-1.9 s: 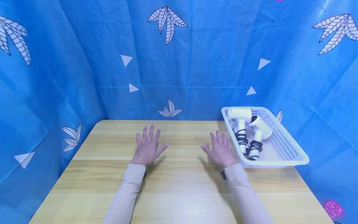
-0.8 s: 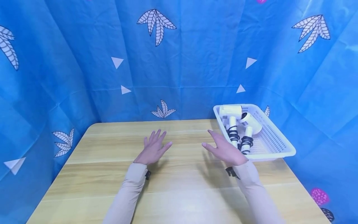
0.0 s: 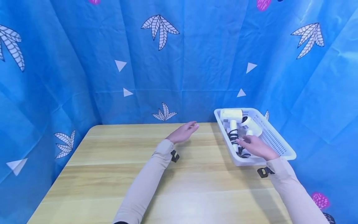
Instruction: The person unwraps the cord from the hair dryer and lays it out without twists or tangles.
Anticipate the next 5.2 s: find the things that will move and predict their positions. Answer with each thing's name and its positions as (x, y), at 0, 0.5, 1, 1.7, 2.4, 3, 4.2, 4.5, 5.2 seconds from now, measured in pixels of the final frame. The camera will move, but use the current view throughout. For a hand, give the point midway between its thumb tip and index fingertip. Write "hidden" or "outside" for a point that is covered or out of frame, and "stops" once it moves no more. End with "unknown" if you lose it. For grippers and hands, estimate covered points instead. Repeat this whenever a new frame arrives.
white hair dryer with black cord: (233, 125) (233, 125) (233, 125) (233, 124) (233, 123) (235, 123) (239, 122) (236, 119) (213, 113)
left hand: (195, 122) (208, 115) (217, 113) (222, 112) (222, 111) (224, 111) (220, 110) (215, 108) (188, 104)
right hand: (237, 140) (235, 147) (233, 149) (232, 149) (232, 146) (238, 139) (248, 135) (248, 132) (230, 126)

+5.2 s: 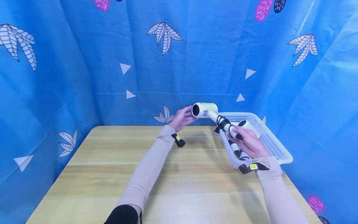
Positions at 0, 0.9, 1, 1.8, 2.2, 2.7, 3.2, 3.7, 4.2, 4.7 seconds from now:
white hair dryer with black cord: (214, 116) (176, 126) (173, 129) (165, 140) (165, 140) (162, 138) (163, 138) (163, 138) (164, 141) (166, 142)
left hand: (190, 107) (155, 117) (152, 121) (148, 136) (147, 137) (144, 135) (145, 134) (145, 134) (146, 136) (148, 138)
right hand: (230, 128) (197, 134) (195, 136) (188, 140) (188, 136) (186, 136) (174, 143) (172, 142) unknown

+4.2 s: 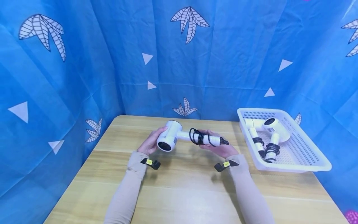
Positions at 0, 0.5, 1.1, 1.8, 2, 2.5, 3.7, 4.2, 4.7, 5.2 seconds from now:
left hand: (166, 130) (167, 131) (167, 132) (166, 131) (166, 131) (164, 129) (160, 128) stops

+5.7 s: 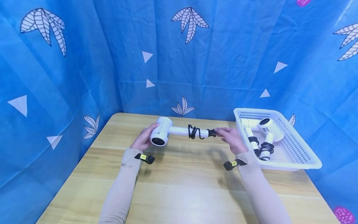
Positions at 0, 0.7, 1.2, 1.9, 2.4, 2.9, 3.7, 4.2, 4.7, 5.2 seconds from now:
right hand: (213, 130) (215, 122) (215, 118) (214, 125) (213, 137) (210, 147) (212, 145) (217, 137) (219, 128) (219, 125)

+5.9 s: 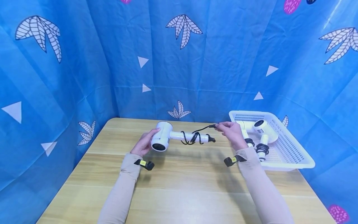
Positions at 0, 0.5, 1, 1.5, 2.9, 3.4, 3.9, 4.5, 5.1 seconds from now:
right hand: (215, 125) (214, 121) (212, 120) (212, 122) (212, 148) (214, 147) (216, 141) (219, 137) (221, 131)

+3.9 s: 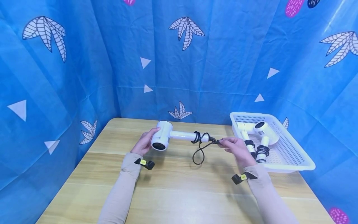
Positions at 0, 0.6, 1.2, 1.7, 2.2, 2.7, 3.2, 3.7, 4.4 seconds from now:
right hand: (217, 142) (220, 138) (222, 132) (222, 126) (223, 121) (224, 119) (235, 121) (237, 129) (229, 143)

